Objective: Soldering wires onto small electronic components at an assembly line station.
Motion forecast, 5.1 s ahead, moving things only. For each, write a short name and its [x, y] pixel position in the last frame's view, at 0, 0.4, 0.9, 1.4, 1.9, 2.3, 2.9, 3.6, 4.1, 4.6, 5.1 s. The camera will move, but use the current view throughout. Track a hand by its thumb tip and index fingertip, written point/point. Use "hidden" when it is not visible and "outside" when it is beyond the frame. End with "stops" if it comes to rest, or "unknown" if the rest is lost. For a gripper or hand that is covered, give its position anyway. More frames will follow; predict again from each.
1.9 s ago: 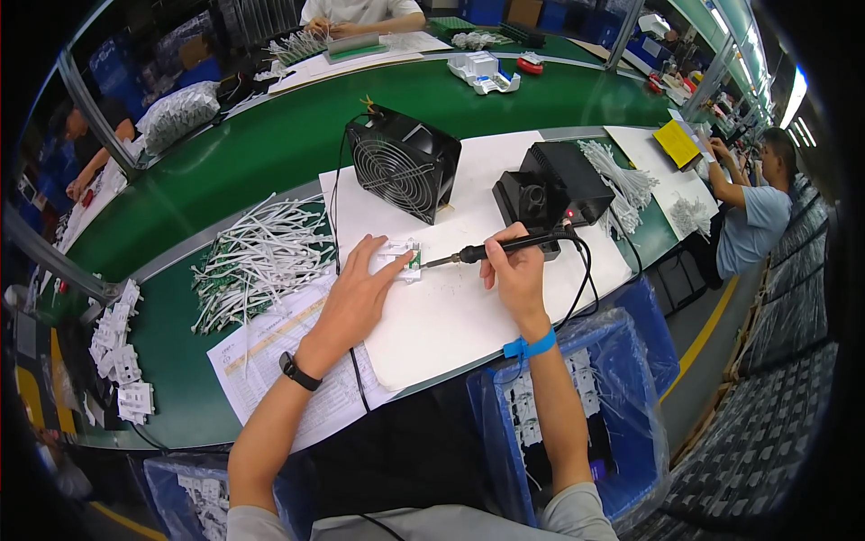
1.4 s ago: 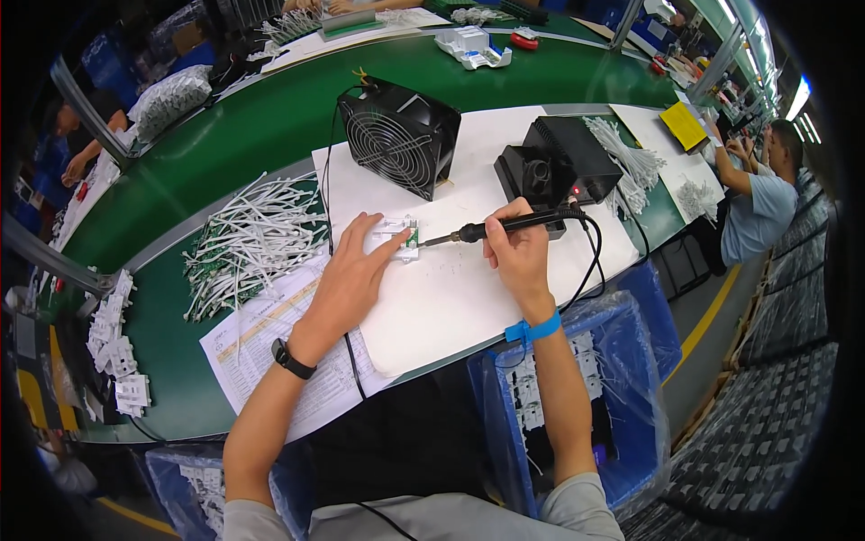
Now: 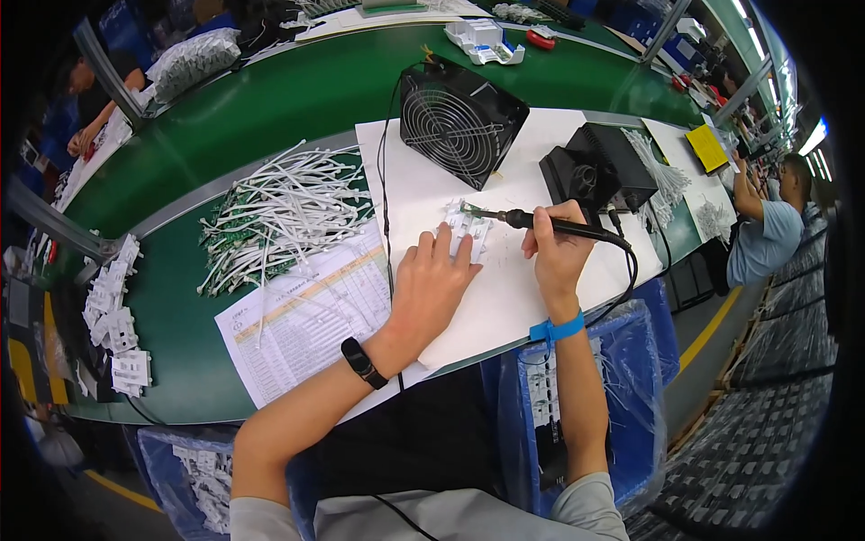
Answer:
black soldering iron: [541, 222] [539, 221] [557, 223] [556, 225] [651, 228] [609, 182] [617, 186] [599, 196] stops
white plastic housing with green board: [465, 230] [465, 231] [466, 229] [463, 229] [460, 224] [427, 251] [158, 153] [99, 199] stops
white plastic housing: hidden hidden hidden hidden hidden hidden [112, 276] [112, 276] [102, 266] [117, 268] [163, 281]
small green circuit board with white wire: hidden hidden hidden hidden hidden hidden hidden hidden hidden [255, 161] [215, 181]
left hand: [471, 268]/[464, 238] [471, 268]/[464, 238] [471, 268]/[465, 237] [471, 267]/[465, 237] [471, 269]/[467, 238] [462, 286]/[460, 251] [206, 164]/[197, 154] [148, 232]/[126, 226] [130, 269]/[102, 239] [177, 267]/[126, 197] [162, 219]/[226, 214]
right hand: [534, 208]/[537, 217] [532, 207]/[536, 217] [565, 205]/[562, 220] [557, 206]/[556, 221] [658, 218]/[654, 226] [598, 167]/[597, 174] [600, 171]/[598, 174] [411, 286]/[442, 303] [228, 244]/[224, 235] [242, 169]/[245, 164] [211, 168]/[206, 166]

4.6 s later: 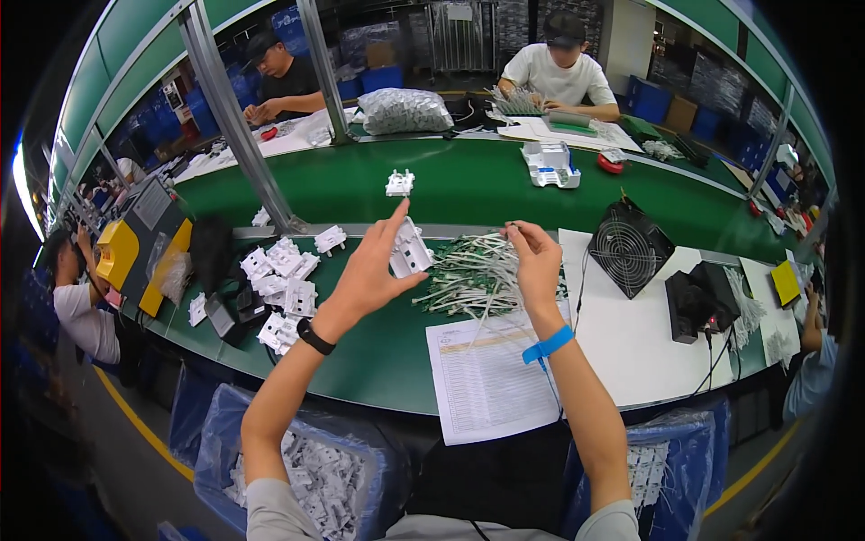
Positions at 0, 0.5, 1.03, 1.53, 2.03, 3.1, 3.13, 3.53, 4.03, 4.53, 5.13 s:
black soldering iron: [705, 316] [705, 316] [705, 316] [705, 316] [705, 316] [705, 316] [705, 316] [700, 298] [701, 300] [707, 330] [672, 342]
white plastic housing: [408, 249] [480, 278] [509, 325] [529, 343] [543, 349] [634, 311] [626, 308] [621, 351] [624, 332] [630, 326] [621, 326]
small green circuit board with white wire: [514, 230] [537, 236] [523, 298] [523, 319] [536, 341] [623, 301] [617, 299] [620, 344] [624, 327] stops
left hand: [422, 275]/[402, 201] [462, 237]/[494, 257] [508, 282]/[524, 325] [519, 292]/[525, 340] [533, 302]/[529, 364] [619, 301]/[610, 286] [619, 302]/[609, 282] [619, 347]/[617, 321] [620, 331]/[622, 309] [614, 332]/[620, 302] [598, 350]/[620, 332]
right hand: [504, 231]/[502, 228] [543, 228]/[530, 224] [538, 328]/[529, 309] [537, 339]/[535, 324] [545, 348]/[545, 345] [616, 346]/[618, 330] [620, 346]/[623, 332] [691, 298]/[695, 298] [696, 291]/[698, 293] [708, 327]/[715, 325] [677, 332]/[678, 335]

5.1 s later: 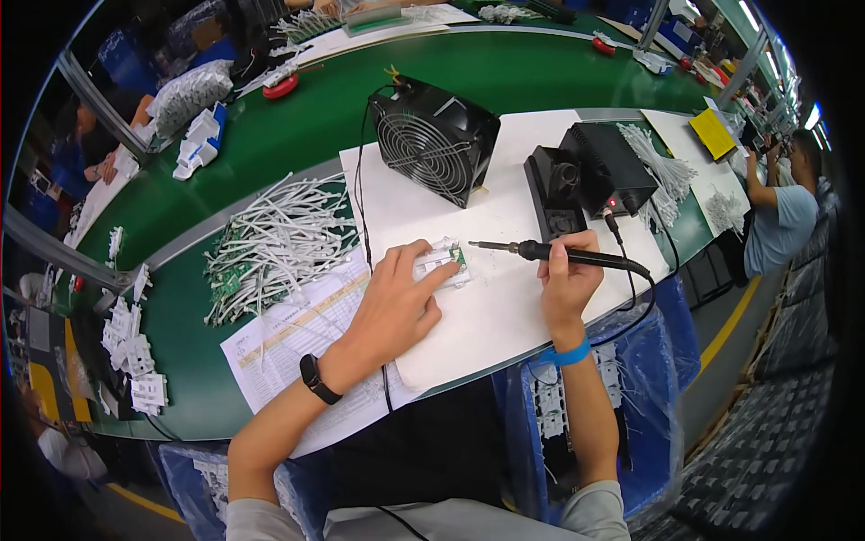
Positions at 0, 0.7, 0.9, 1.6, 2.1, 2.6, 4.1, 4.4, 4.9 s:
black soldering iron: [551, 253] [538, 256] [536, 257] [559, 254] [546, 265] [540, 268] [556, 245] [541, 257] [531, 252]
white plastic housing: [442, 264] [443, 264] [443, 263] [442, 263] [443, 263] [443, 262] [460, 252] stops
small green circuit board with white wire: [457, 256] [458, 257] [457, 256] [458, 258] [457, 258] [457, 258] [465, 233] stops
left hand: [428, 300]/[452, 266] [430, 297]/[453, 267] [429, 297]/[453, 268] [425, 293]/[451, 263] [427, 292]/[446, 252] [428, 291]/[443, 250] [461, 292]/[460, 260] [472, 292]/[465, 264] [472, 292]/[464, 262]
right hand: [549, 241]/[554, 245] [530, 250]/[537, 251] [529, 253]/[537, 250] [557, 246]/[563, 247] [539, 256]/[546, 256] [533, 260]/[541, 259] [558, 233]/[561, 240] [535, 243]/[540, 249] [528, 240]/[532, 247]

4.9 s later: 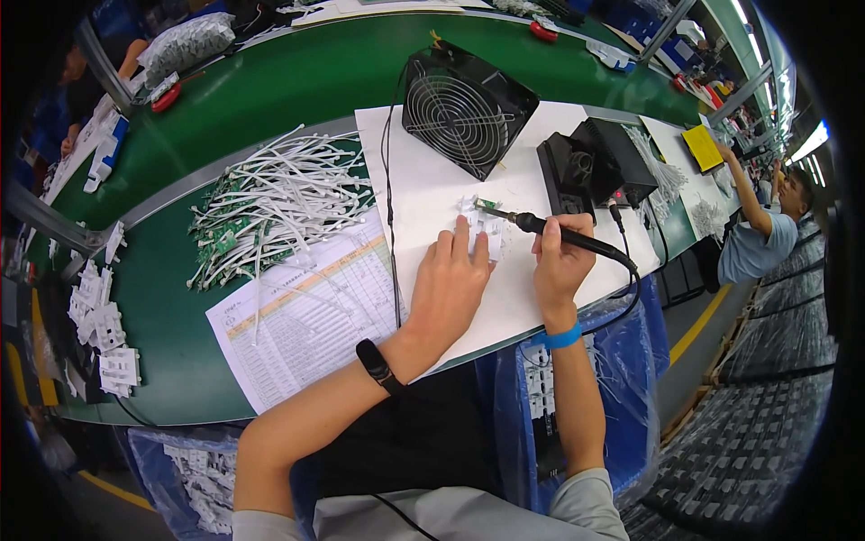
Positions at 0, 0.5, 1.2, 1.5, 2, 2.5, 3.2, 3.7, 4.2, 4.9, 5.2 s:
black soldering iron: [549, 229] [570, 231] [567, 229] [564, 231] [583, 234] [628, 193] [614, 160] [606, 156] [594, 172] [602, 192] [602, 192]
white plastic housing: [478, 226] [482, 227] [480, 227] [481, 228] [484, 228] [483, 231] [479, 235] [470, 284] [184, 143] [94, 191] [94, 191]
small green circuit board with white wire: [485, 206] [489, 207] [487, 208] [488, 209] [490, 209] [491, 211] [487, 217] [484, 264] [177, 154] [95, 210] [95, 210]
left hand: [484, 265]/[479, 234] [483, 265]/[479, 235] [482, 267]/[478, 235] [481, 266]/[478, 235] [479, 268]/[478, 236] [484, 270]/[475, 237] [484, 271]/[479, 242] [494, 286]/[486, 256] [212, 153]/[196, 144] [149, 227]/[117, 206] [144, 250]/[123, 221]
right hand: [548, 217]/[550, 224] [577, 220]/[577, 224] [572, 217]/[571, 224] [569, 219]/[570, 224] [596, 228]/[594, 231] [632, 186]/[634, 189] [596, 147]/[599, 157] [585, 144]/[581, 150] [585, 172]/[598, 170] [263, 270]/[253, 247] [231, 237]/[222, 225]

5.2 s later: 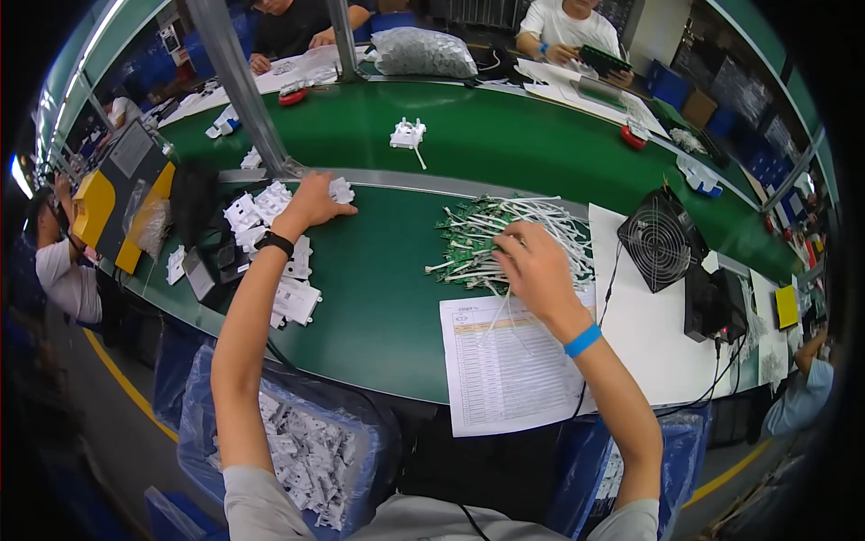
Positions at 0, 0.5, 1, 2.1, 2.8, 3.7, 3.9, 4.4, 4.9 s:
black soldering iron: [714, 323] [714, 323] [714, 323] [714, 323] [714, 323] [717, 304] [716, 305] [728, 340] [717, 349]
white plastic housing: [339, 191] [443, 211] [551, 348] [630, 304] [670, 317] [650, 337] [653, 336] [644, 340] [652, 339]
small green circuit board with white wire: [497, 248] [591, 190] [554, 298] [613, 295] [649, 306] [641, 327] [643, 326] [633, 331] [640, 336]
left hand: [349, 209]/[334, 172] [417, 150]/[469, 180] [563, 268]/[556, 317] [609, 298]/[591, 280] [645, 306]/[632, 307] [641, 332]/[628, 309] [643, 330]/[632, 308] [632, 329]/[632, 304] [622, 357]/[637, 340]
right hand: [499, 255]/[499, 243] [599, 192]/[582, 179] [563, 319]/[564, 308] [619, 294]/[608, 297] [638, 335]/[638, 335] [715, 296]/[712, 298] [712, 296]/[710, 298] [734, 330]/[735, 334] [717, 333]/[722, 333]

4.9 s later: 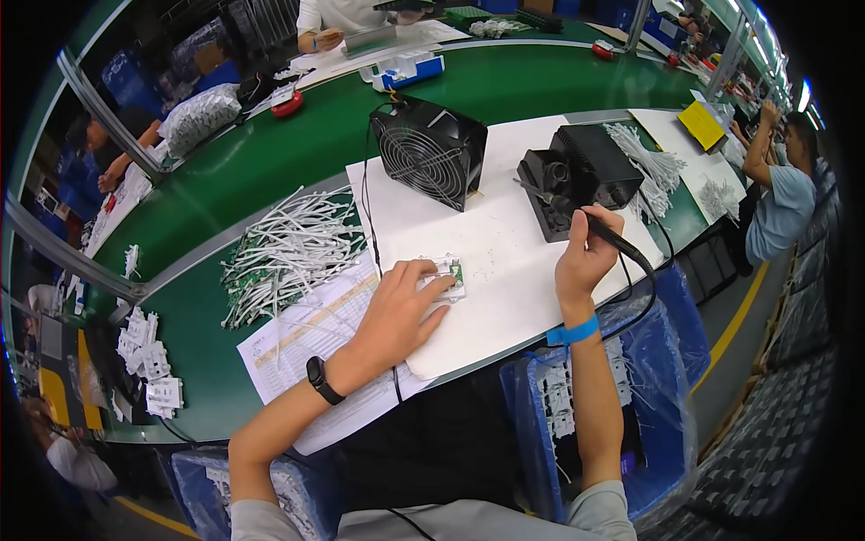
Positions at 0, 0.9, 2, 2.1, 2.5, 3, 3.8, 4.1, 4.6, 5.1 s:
black soldering iron: [595, 227] [535, 259] [541, 258] [545, 256] [548, 256] [533, 268] [557, 250] [578, 236] [528, 256] [514, 256]
small green circuit board with white wire: [456, 273] [457, 270] [455, 268] [456, 269] [455, 270] [454, 271] [450, 263] [446, 253] [453, 249] [451, 246]
left hand: [443, 308]/[451, 280] [433, 299]/[450, 279] [433, 296]/[449, 277] [434, 297]/[450, 278] [436, 297]/[450, 267] [434, 297]/[449, 265] [442, 292]/[446, 260] [433, 288]/[431, 257] [450, 307]/[447, 275] [456, 304]/[442, 285]
right hand: [574, 211]/[584, 207] [530, 252]/[538, 251] [538, 249]/[546, 249] [543, 247]/[551, 247] [549, 245]/[556, 246] [529, 259]/[538, 256] [561, 238]/[564, 240] [579, 223]/[580, 225] [530, 246]/[531, 247] [513, 243]/[513, 247]

